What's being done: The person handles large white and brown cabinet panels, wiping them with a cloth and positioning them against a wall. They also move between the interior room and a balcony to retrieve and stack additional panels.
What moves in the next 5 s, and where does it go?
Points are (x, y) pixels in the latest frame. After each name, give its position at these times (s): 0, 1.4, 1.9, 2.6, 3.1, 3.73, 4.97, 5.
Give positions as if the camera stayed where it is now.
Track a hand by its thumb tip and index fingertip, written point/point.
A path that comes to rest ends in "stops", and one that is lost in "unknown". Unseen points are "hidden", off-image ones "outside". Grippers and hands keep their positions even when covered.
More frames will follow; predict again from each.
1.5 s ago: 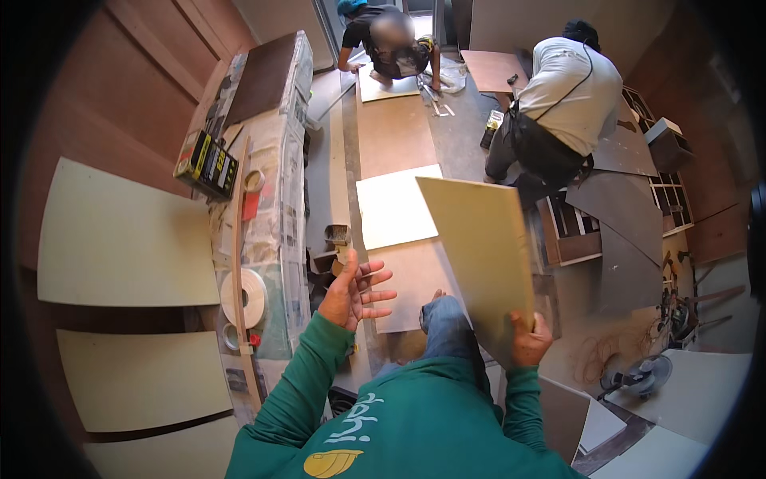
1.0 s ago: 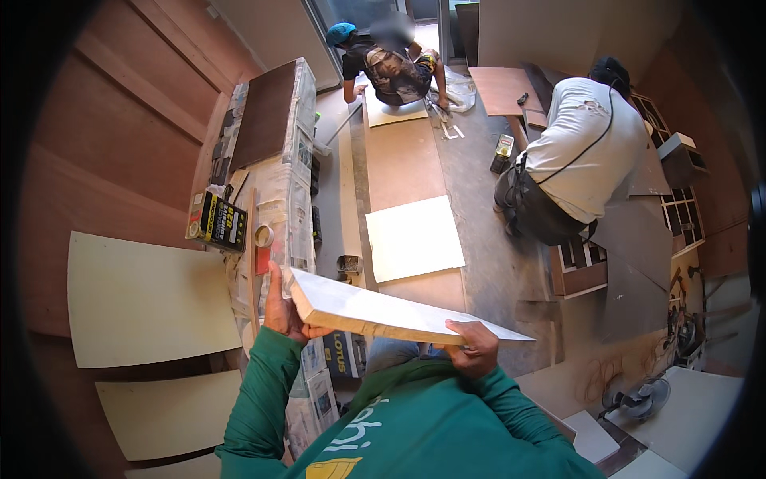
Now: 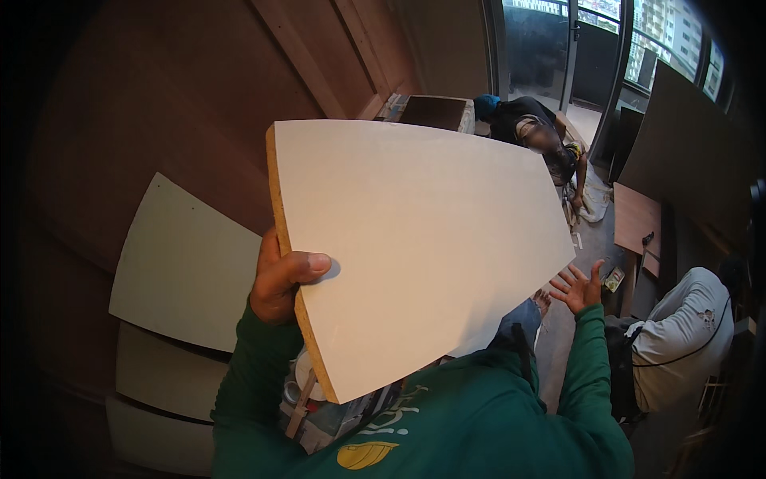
glossy white cabinet panel: (407, 239) (451, 164) (438, 142) (428, 150) (419, 153) stops
left hand: (313, 257)/(331, 216) (400, 228)/(391, 233) (413, 209)/(406, 217) (406, 207)/(398, 212) (395, 201)/(389, 205) (399, 208)/(393, 215) stops
right hand: (602, 264)/(565, 267) (479, 130)/(493, 139) (463, 102)/(476, 106) (445, 108)/(456, 110) stops

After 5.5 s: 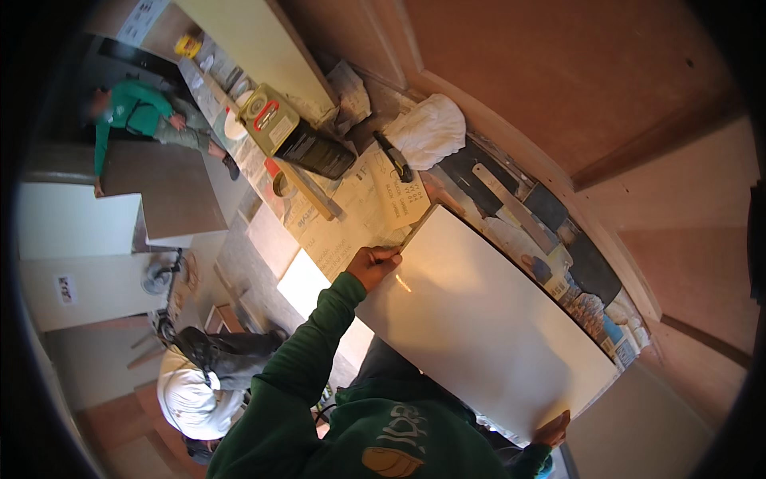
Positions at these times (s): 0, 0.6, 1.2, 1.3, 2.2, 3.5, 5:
glossy white cabinet panel: (479, 326) (481, 323) (492, 337) (492, 337) (506, 332) (505, 339) (487, 317)
left hand: (399, 260)/(400, 251) (402, 261)/(405, 254) (387, 256)/(392, 245) (386, 256)/(389, 245) (389, 215)/(395, 214) (363, 228)/(366, 219) (419, 249)/(419, 244)
right hand: (570, 413)/(563, 406) (575, 411)/(568, 405) (560, 416)/(548, 422) (560, 415)/(547, 422) (570, 402)/(558, 409) (554, 410)/(546, 414) (579, 408)/(573, 401)

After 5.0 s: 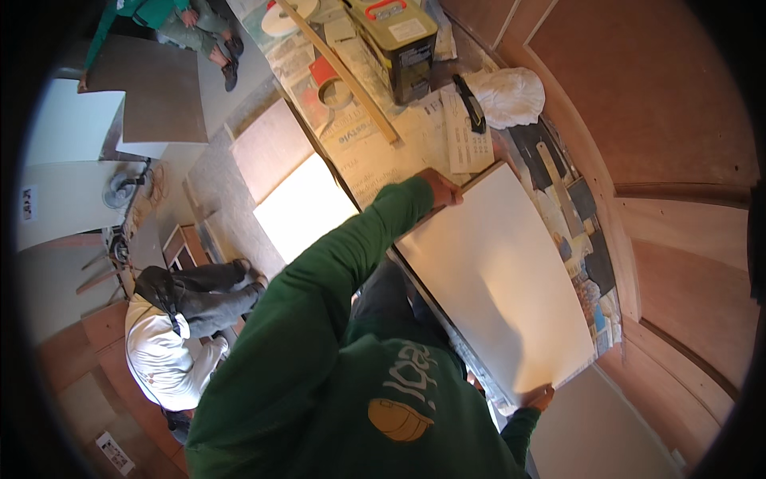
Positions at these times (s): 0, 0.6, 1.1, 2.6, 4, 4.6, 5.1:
glossy white cabinet panel: (497, 281) (499, 281) (496, 281) (498, 282) (504, 294) (517, 304) (548, 359)
left hand: (463, 201)/(458, 195) (459, 204)/(456, 197) (451, 204)/(448, 201) (453, 206)/(449, 198) (429, 174)/(425, 169) (437, 164)/(429, 160) (548, 375)/(552, 383)
right hand: (551, 384)/(544, 376) (552, 382)/(544, 377) (549, 381)/(541, 378) (552, 380)/(544, 385) (540, 374)/(534, 382) (544, 375)/(534, 379) (537, 385)/(526, 380)

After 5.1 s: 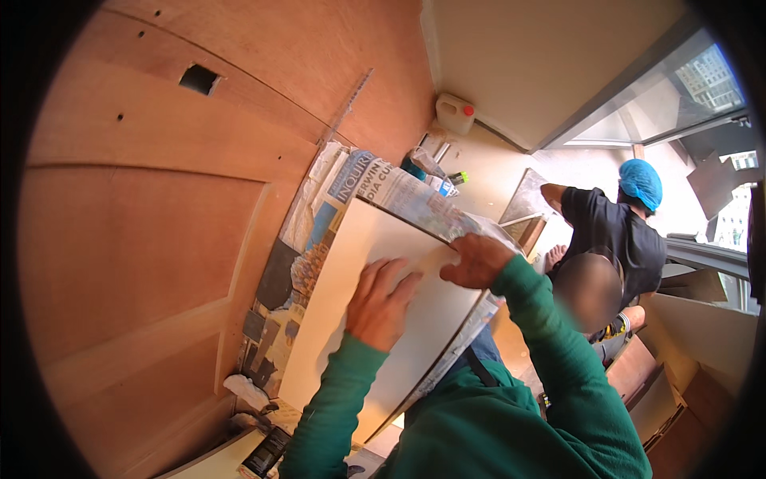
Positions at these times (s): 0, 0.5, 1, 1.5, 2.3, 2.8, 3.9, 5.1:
glossy white cabinet panel: (377, 323) (380, 302) (368, 298) (372, 302) (370, 300) (387, 316) (375, 326) (386, 327)
left hand: (405, 294)/(416, 275) (357, 189)/(355, 193) (373, 194)/(372, 194) (370, 193)/(371, 196) (372, 196)/(375, 198) (353, 192)/(356, 195) (350, 185)/(353, 179) (341, 174)/(340, 165)
right hand: (444, 272)/(459, 262) (462, 275)/(456, 245) (466, 279)/(461, 249) (470, 273)/(469, 253) (469, 270)/(468, 255) (457, 270)/(462, 254) (456, 261)/(457, 241) (453, 257)/(466, 231)

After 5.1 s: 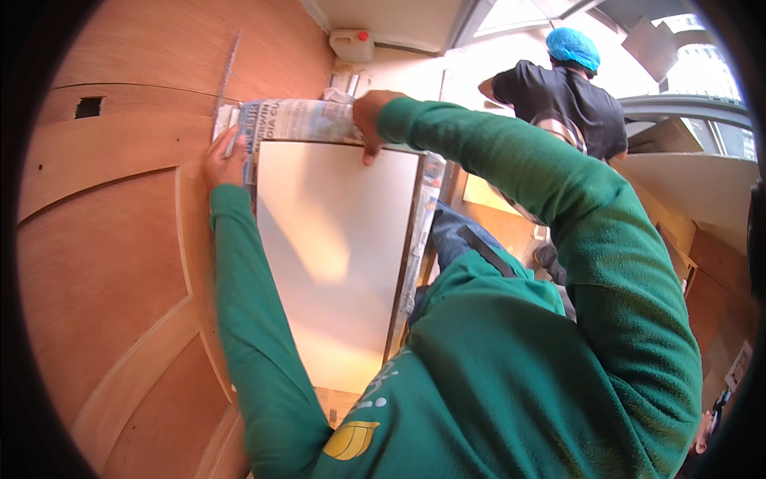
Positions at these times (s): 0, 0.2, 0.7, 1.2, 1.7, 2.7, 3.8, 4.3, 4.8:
glossy white cabinet panel: (335, 257) (331, 258) (319, 290) (325, 284) (327, 278) (325, 310) (343, 475) (340, 397) (345, 305)
laminate sheet with dark brown back and cream face: hidden hidden hidden hidden hidden hidden (344, 471) (341, 395) (345, 304)
left hand: (240, 136)/(238, 129) (222, 195)/(213, 187) (341, 312)/(311, 304) (331, 372)/(331, 381) (318, 358)/(326, 376) (309, 373)/(314, 368) outside (349, 476)/(329, 457) (344, 391)/(336, 384)
right hand: (371, 160)/(376, 132) (370, 131)/(392, 125) (360, 214)/(335, 174) (370, 112)/(378, 87) (337, 135)/(351, 108) (288, 189)/(340, 143) (389, 110)/(280, 156) (377, 143)/(308, 136) (333, 130)/(327, 114)

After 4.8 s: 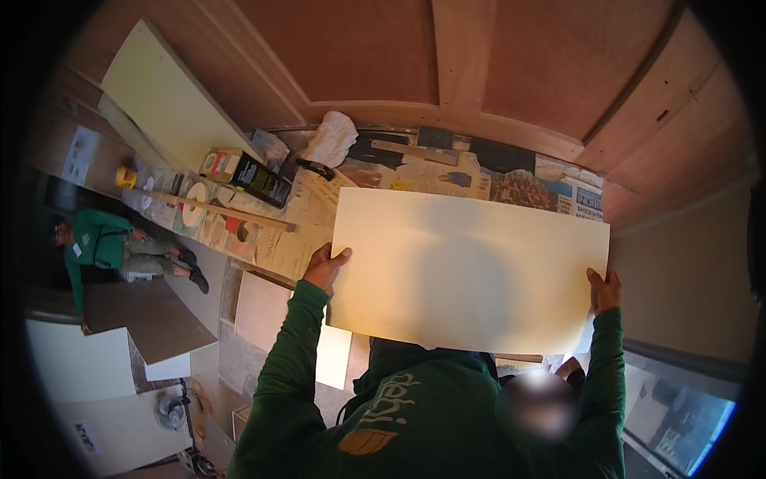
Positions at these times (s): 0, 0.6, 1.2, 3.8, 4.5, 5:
glossy white cabinet panel: (467, 271) (466, 267) (448, 268) (463, 276) (461, 270) (466, 268)
laminate sheet with dark brown back and cream face: (467, 271) (466, 267) (448, 268) (463, 276) (461, 270) (466, 268)
white cloth: (330, 139) (330, 139) (330, 139) (432, 225) (528, 287) (482, 303)
left hand: (350, 253)/(350, 242) (355, 246)/(353, 249) (326, 247)/(317, 248) (347, 301)/(353, 308) (313, 292)/(350, 308) (341, 301)/(342, 311)
right hand: (591, 270)/(595, 264) (581, 260)/(583, 257) (571, 226)/(578, 218) (419, 238)/(440, 234) (517, 297)/(532, 299) (464, 315)/(484, 311)

